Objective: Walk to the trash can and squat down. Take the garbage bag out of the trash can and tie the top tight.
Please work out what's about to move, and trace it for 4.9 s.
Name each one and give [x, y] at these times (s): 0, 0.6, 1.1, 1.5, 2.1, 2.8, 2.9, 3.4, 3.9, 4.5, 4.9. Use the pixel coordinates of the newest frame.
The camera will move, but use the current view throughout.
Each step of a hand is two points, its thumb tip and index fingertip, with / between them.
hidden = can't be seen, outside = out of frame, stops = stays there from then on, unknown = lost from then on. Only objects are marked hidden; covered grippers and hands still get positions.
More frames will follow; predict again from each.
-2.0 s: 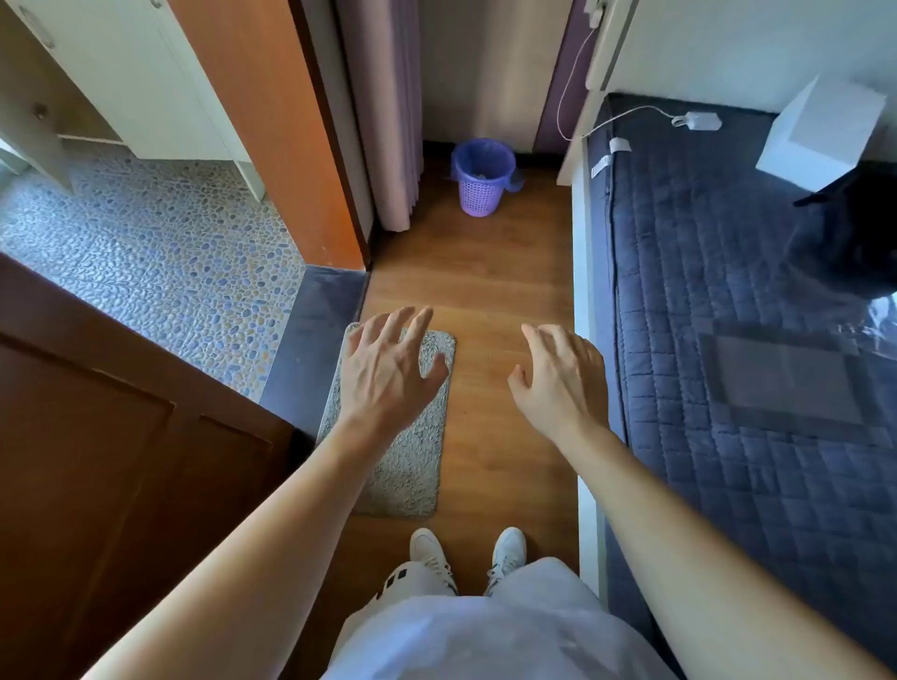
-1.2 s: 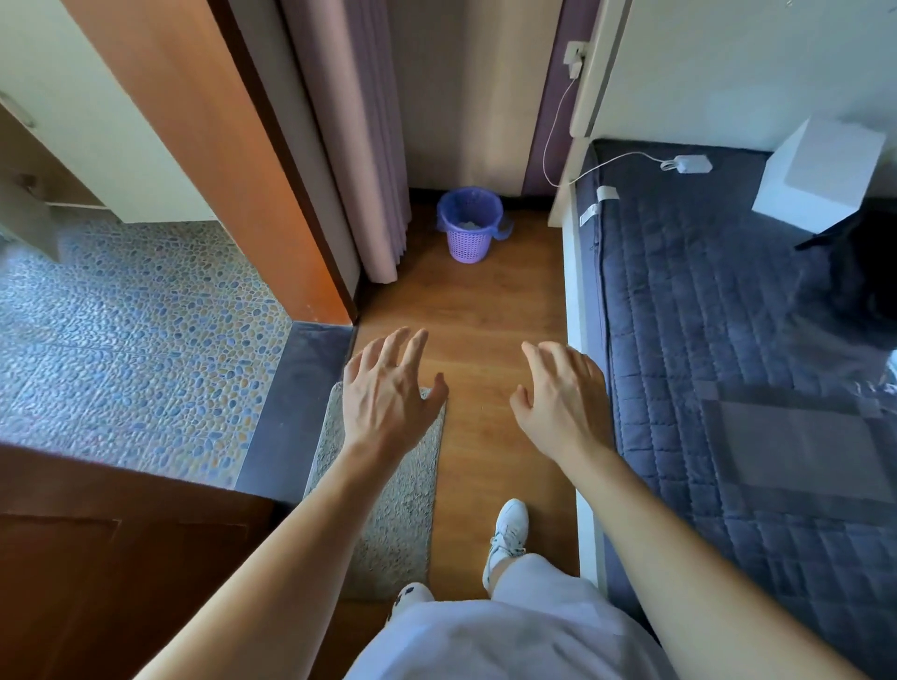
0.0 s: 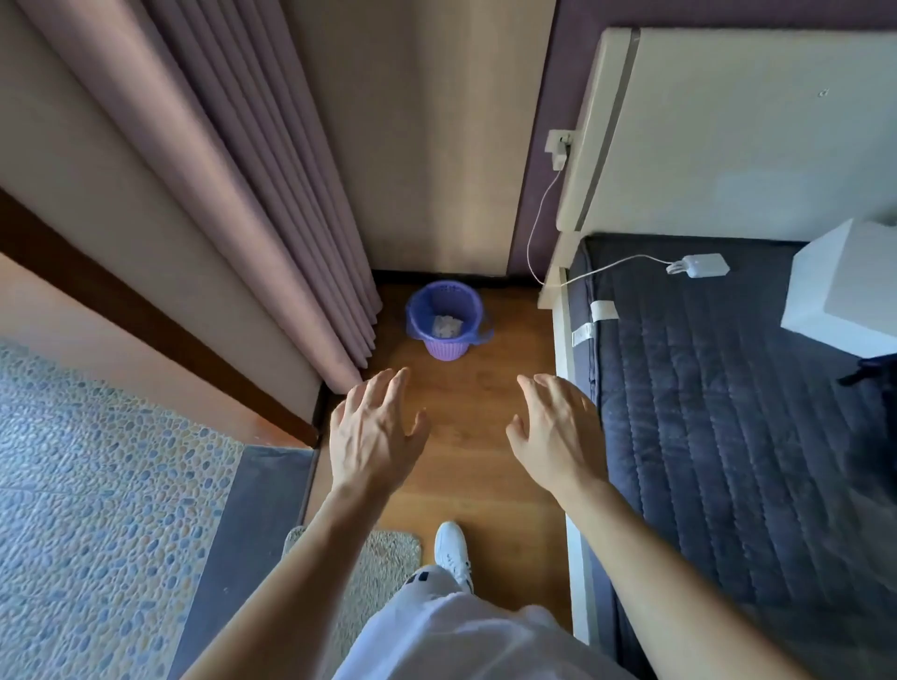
left hand: [421, 414]/[400, 375] [420, 283]/[405, 259] [424, 202]/[403, 192] [416, 191]/[393, 191] [407, 226]/[391, 226] [430, 309]/[427, 296] [435, 319]/[430, 306] [440, 329]/[438, 318] [437, 330]/[436, 323] [437, 331]/[436, 322] [437, 317]/[438, 292]
right hand: [519, 428]/[522, 390] [497, 306]/[499, 278] [493, 211]/[491, 189] [480, 215]/[481, 194] [465, 244]/[468, 220] [465, 314]/[469, 298] [468, 316]/[472, 304] [473, 313]/[480, 302] [480, 311]/[482, 318] [453, 308]/[458, 314] [448, 323]/[455, 325]

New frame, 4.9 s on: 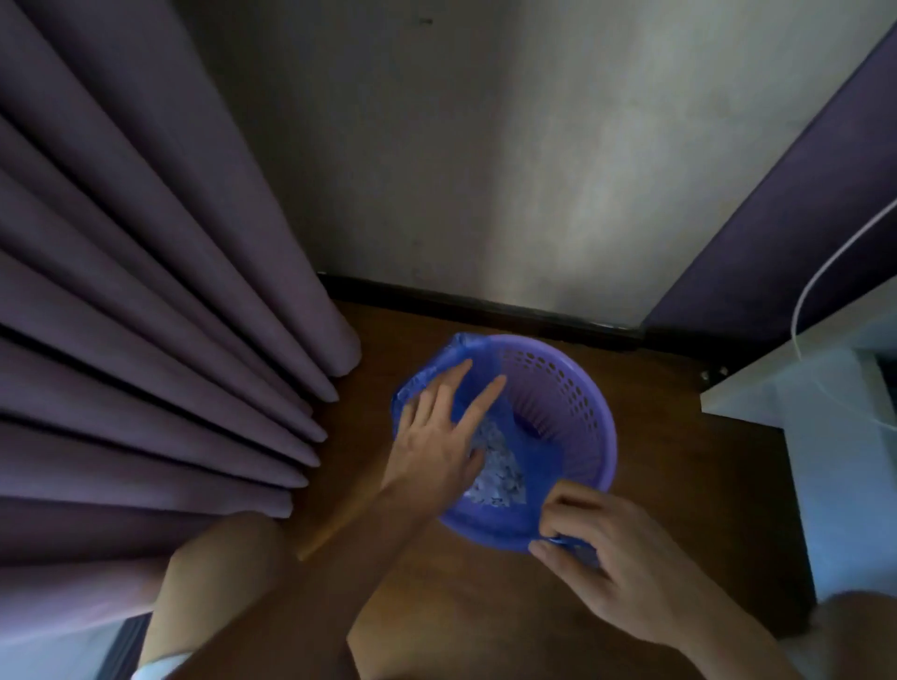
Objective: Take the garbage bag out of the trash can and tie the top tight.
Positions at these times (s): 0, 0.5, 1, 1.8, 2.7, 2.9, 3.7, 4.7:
blue plastic garbage bag: [493, 456] [520, 465] [518, 466] [506, 468] [501, 466] [508, 463] [507, 453] [496, 452]
left hand: [478, 452]/[493, 380] [492, 402]/[481, 394] [427, 400]/[430, 391] [405, 415]/[392, 428] [357, 413]/[365, 450] [394, 380]/[410, 380] [404, 341]/[414, 362] [494, 385]/[459, 329]
right hand: [526, 544]/[553, 559] [635, 419]/[630, 440] [633, 411]/[621, 426] [619, 418]/[610, 437] [604, 465]/[615, 468] [610, 398]/[612, 400] [624, 373]/[621, 342] [466, 395]/[477, 403]

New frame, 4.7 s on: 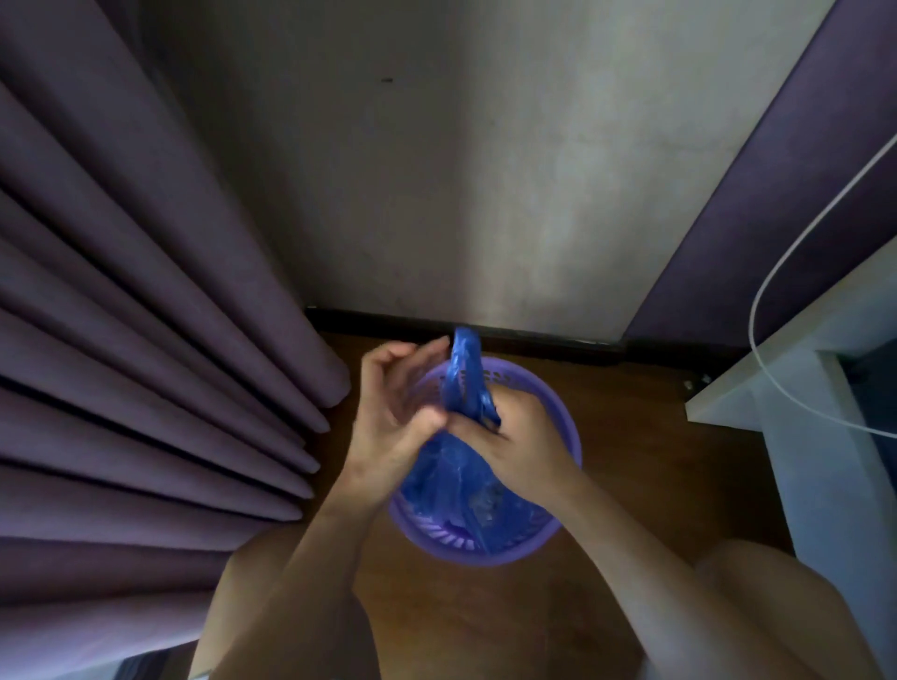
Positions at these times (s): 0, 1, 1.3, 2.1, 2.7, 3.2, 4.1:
blue plastic garbage bag: [469, 470] [478, 461] [471, 463] [484, 478] [481, 483] [484, 470] [485, 477]
left hand: [457, 405]/[428, 354] [375, 388]/[386, 410] [388, 384]/[398, 414] [464, 449]/[461, 429] [475, 448]/[474, 438] [478, 440]/[474, 427] [491, 437]/[495, 398]
right hand: [437, 416]/[451, 424] [525, 477]/[514, 399] [524, 360]/[518, 393] [487, 422]/[477, 414] [489, 438]/[473, 415] [505, 428]/[498, 425] [478, 411]/[490, 406]

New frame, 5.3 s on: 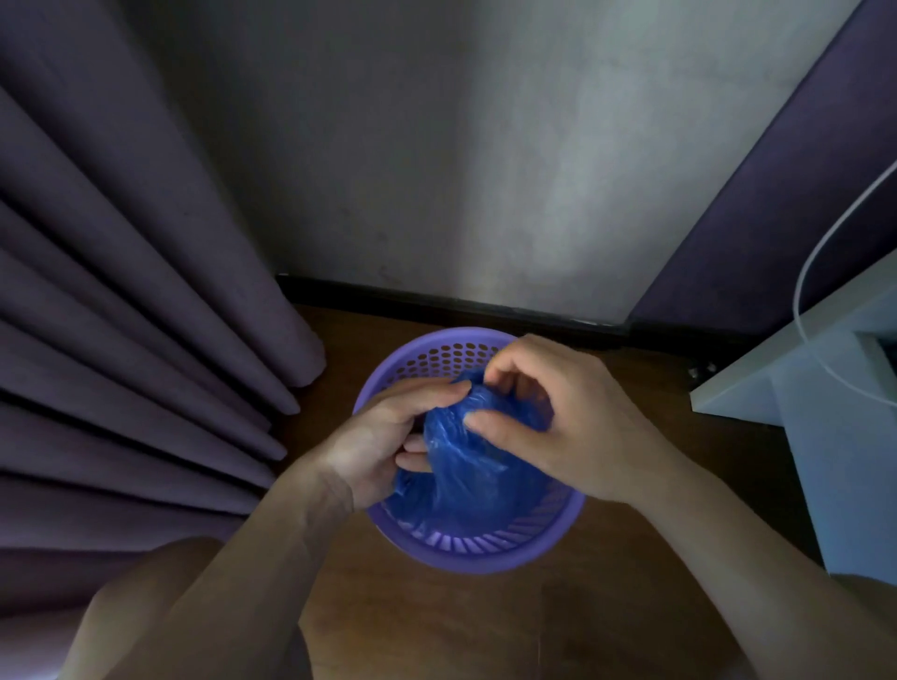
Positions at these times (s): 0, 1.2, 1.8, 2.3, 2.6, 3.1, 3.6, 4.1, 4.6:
blue plastic garbage bag: [474, 470] [465, 457] [469, 456] [464, 427] [459, 429] [457, 458] [456, 445] [480, 452] [616, 235]
left hand: [475, 396]/[474, 413] [451, 398]/[445, 422] [452, 417]/[426, 427] [398, 342]/[401, 342] [374, 353]/[375, 356] [370, 363]/[342, 386] [314, 345]/[309, 366] [428, 357]/[437, 370] [511, 63]/[534, 128]
right hand: [477, 409]/[486, 390] [569, 311]/[607, 348] [579, 310]/[605, 343] [603, 305]/[594, 314] [614, 319]/[644, 351] [609, 334]/[632, 365] [664, 334]/[672, 360] [534, 337]/[534, 353] [629, 126]/[689, 116]

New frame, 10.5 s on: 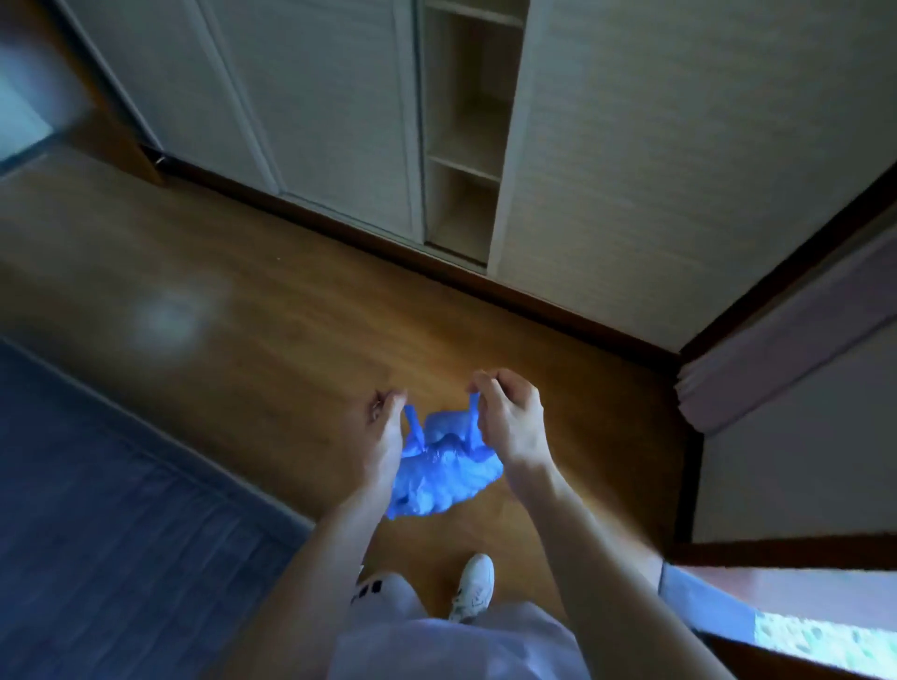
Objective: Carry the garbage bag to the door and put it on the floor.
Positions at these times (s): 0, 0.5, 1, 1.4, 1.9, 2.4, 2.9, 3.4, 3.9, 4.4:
blue plastic garbage bag: [443, 470] [354, 373] [206, 259] [123, 222] [57, 157] outside outside outside outside outside
left hand: [403, 394]/[408, 414] [313, 317]/[317, 344] [168, 233]/[176, 250] [74, 198]/[89, 211] outside/[17, 152] outside outside outside outside outside
right hand: [477, 381]/[469, 401] [363, 285]/[371, 307] [199, 202]/[193, 205] [118, 169]/[131, 188] [21, 120]/[27, 121] outside outside outside outside outside

